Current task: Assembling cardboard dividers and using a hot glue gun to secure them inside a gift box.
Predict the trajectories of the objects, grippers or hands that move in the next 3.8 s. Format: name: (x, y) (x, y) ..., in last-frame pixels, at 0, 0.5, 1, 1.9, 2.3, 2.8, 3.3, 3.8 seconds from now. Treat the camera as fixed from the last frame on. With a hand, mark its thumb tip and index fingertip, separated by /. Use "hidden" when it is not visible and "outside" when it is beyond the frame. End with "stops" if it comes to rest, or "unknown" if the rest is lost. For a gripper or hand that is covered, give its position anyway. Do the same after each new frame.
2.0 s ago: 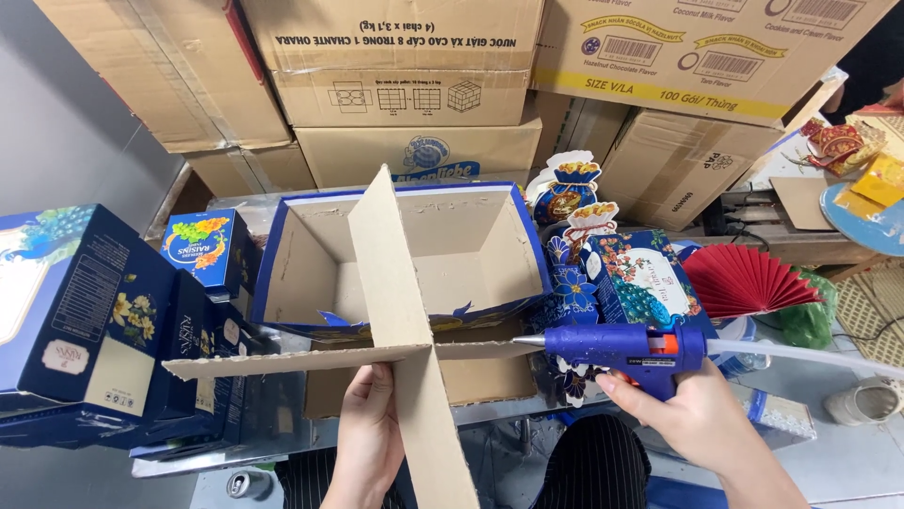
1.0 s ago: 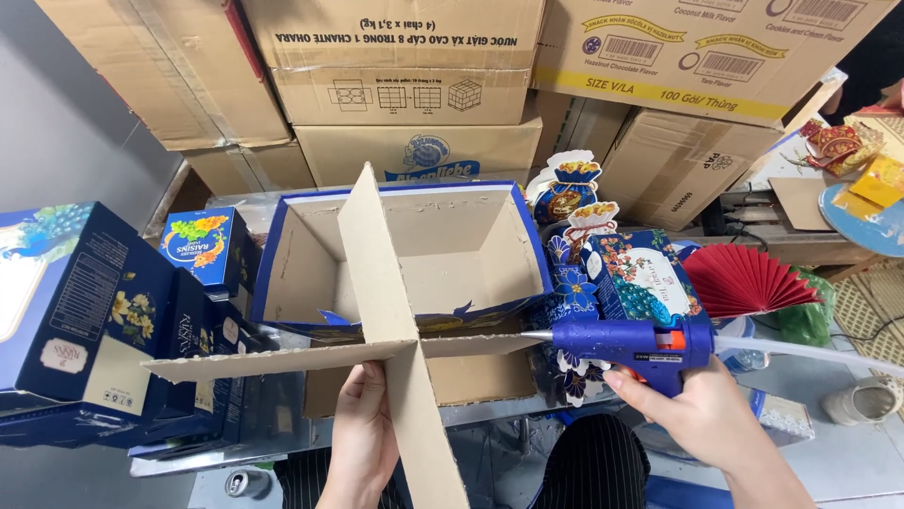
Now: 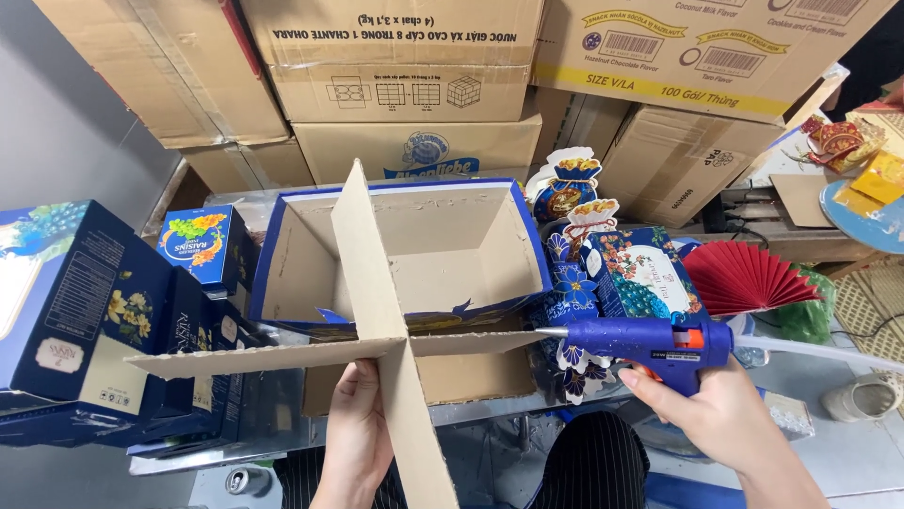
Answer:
cross-shaped cardboard divider: (391, 344) (384, 343) (381, 343) (376, 342) (374, 338) (421, 324) (437, 312) (448, 305)
blue hot glue gun: (651, 344) (663, 341) (666, 344) (676, 341) (721, 325) (689, 346) (701, 412) (706, 432)
left hand: (365, 361)/(387, 349) (359, 361)/(381, 355) (358, 361)/(379, 348) (353, 359)/(375, 347) (349, 355)/(370, 352) (396, 345)/(383, 319) (415, 338)/(406, 313) (422, 330)/(413, 305)
right hand: (629, 375)/(637, 379) (638, 374)/(642, 377) (641, 376)/(648, 384) (654, 371)/(664, 385) (685, 359)/(696, 369) (648, 381)/(653, 359) (652, 444)/(655, 398) (653, 453)/(661, 452)

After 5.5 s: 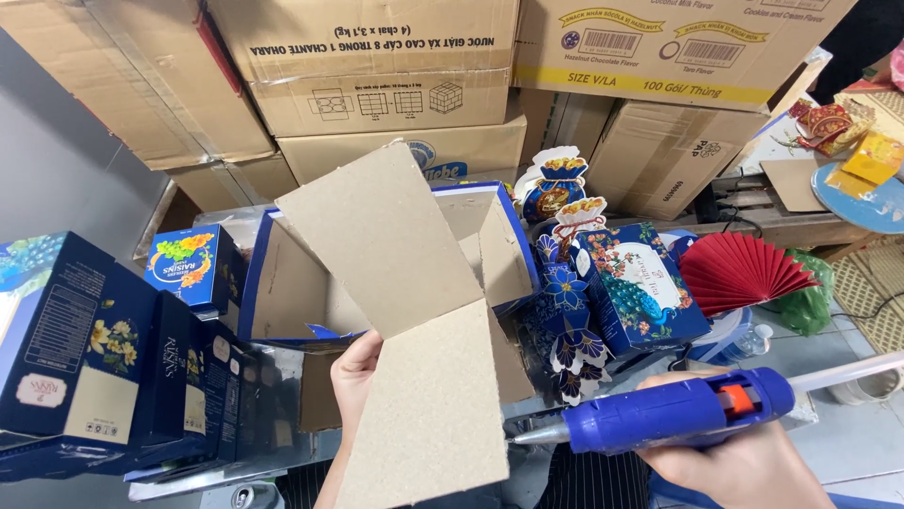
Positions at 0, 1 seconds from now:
blue hot glue gun: (678, 414) (654, 394)
right hand: (636, 444)/(631, 402) (621, 426)/(617, 401)

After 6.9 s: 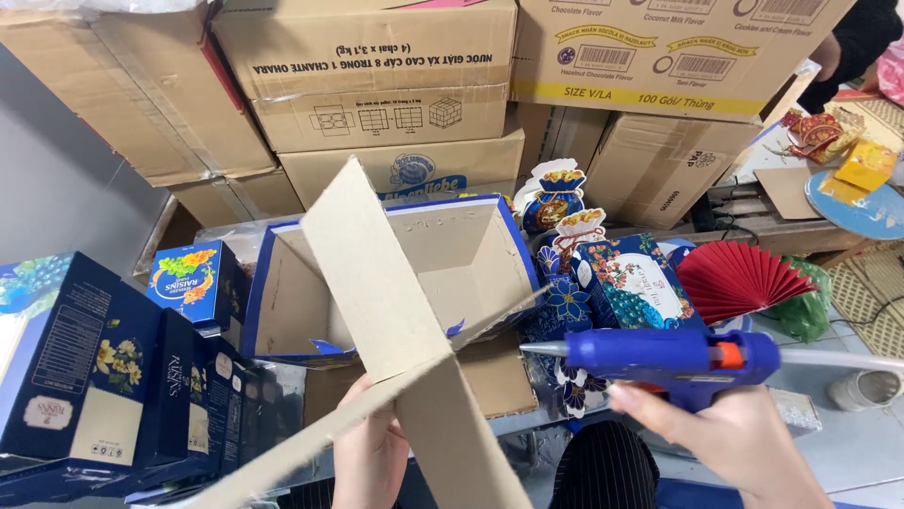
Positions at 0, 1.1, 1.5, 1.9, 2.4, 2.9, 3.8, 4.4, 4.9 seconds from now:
cross-shaped cardboard divider: (420, 370) (433, 373) (433, 375) (430, 374) (425, 372) (421, 368) (411, 357) (399, 349) (390, 339)
blue hot glue gun: (672, 359) (611, 367) (611, 367) (616, 379) (617, 388) (623, 398) (631, 422) (638, 430) (638, 436)
left hand: (380, 386)/(405, 372) (398, 393)/(421, 370) (399, 392)/(422, 367) (396, 392)/(418, 367) (391, 391)/(419, 372) (387, 387)/(415, 364) (382, 382)/(404, 371) (371, 379)/(390, 359) (363, 371)/(383, 352)
right hand: (623, 396)/(624, 378) (585, 397)/(585, 373) (587, 399)/(589, 370) (592, 405)/(594, 358) (597, 420)/(593, 396) (605, 430)/(604, 411) (612, 447)/(611, 428) (618, 457)/(612, 434) (621, 460)/(610, 444)

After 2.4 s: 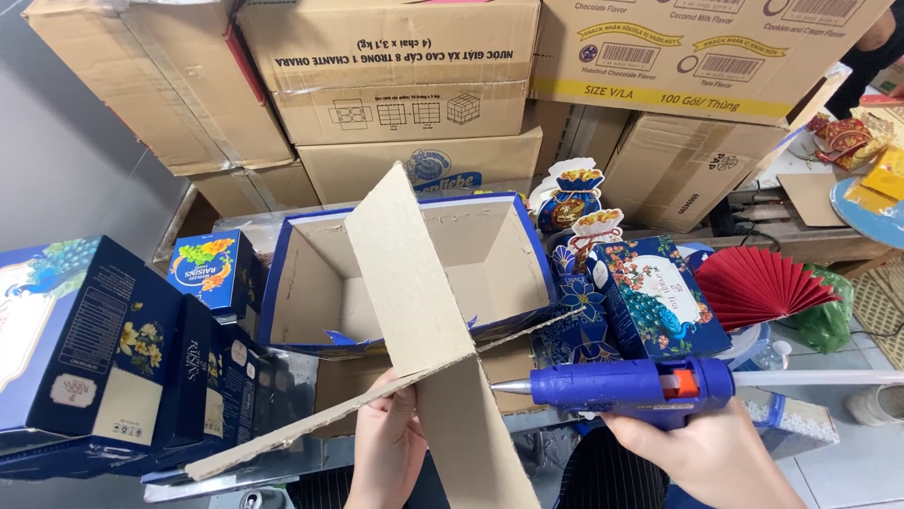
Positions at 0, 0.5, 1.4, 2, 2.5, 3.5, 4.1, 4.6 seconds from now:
cross-shaped cardboard divider: (439, 365) (435, 361) (426, 350) (413, 341) (406, 331) (393, 319) (387, 315) (382, 313)
blue hot glue gun: (633, 389) (638, 399) (646, 423) (654, 431) (654, 438) (669, 456) (676, 466) (675, 472)
left hand: (405, 382)/(433, 364) (402, 378)/(430, 357) (396, 373)/(418, 363) (386, 370)/(405, 351) (378, 361)/(398, 343) (368, 353)/(381, 329) (363, 352)/(374, 326) (359, 349)/(370, 325)
right hand: (612, 420)/(609, 395) (619, 430)/(619, 411) (626, 447)/(626, 429) (632, 458)/(626, 435) (635, 460)/(624, 444) (647, 484)/(656, 468) (658, 501)/(671, 485) (663, 505)/(659, 443)

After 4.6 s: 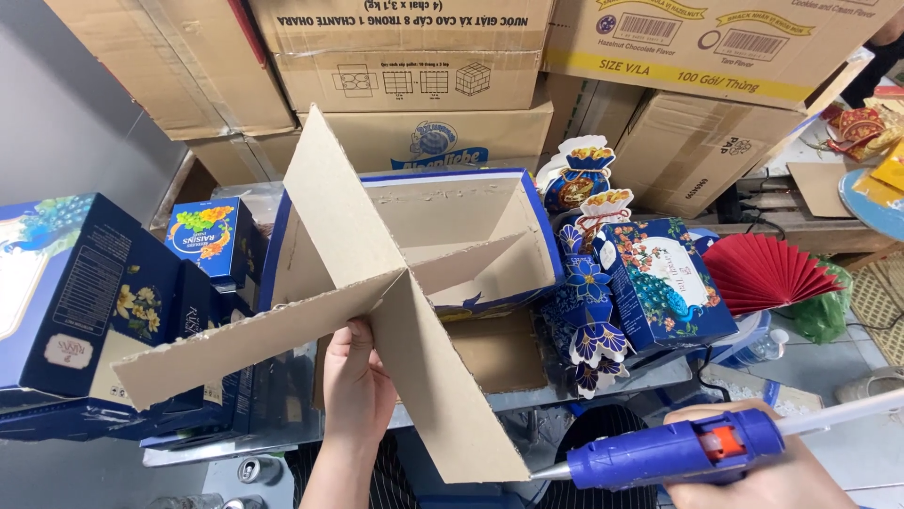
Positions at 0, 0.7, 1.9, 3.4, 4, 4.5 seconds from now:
cross-shaped cardboard divider: (384, 287) (433, 365) (455, 377) (456, 386) (458, 396) (459, 397)
blue hot glue gun: (675, 454) (638, 364) (643, 361) (664, 331) (671, 324) (682, 312)
left hand: (361, 323)/(372, 299) (401, 363)/(416, 369) (421, 372)/(441, 355) (439, 380)/(454, 370) (440, 386)/(455, 383) (440, 381)/(456, 377)
right hand: (662, 486)/(660, 425) (620, 393)/(626, 359) (626, 389)/(636, 377) (646, 360)/(653, 353) (650, 353)/(657, 341) (656, 339)/(667, 334)

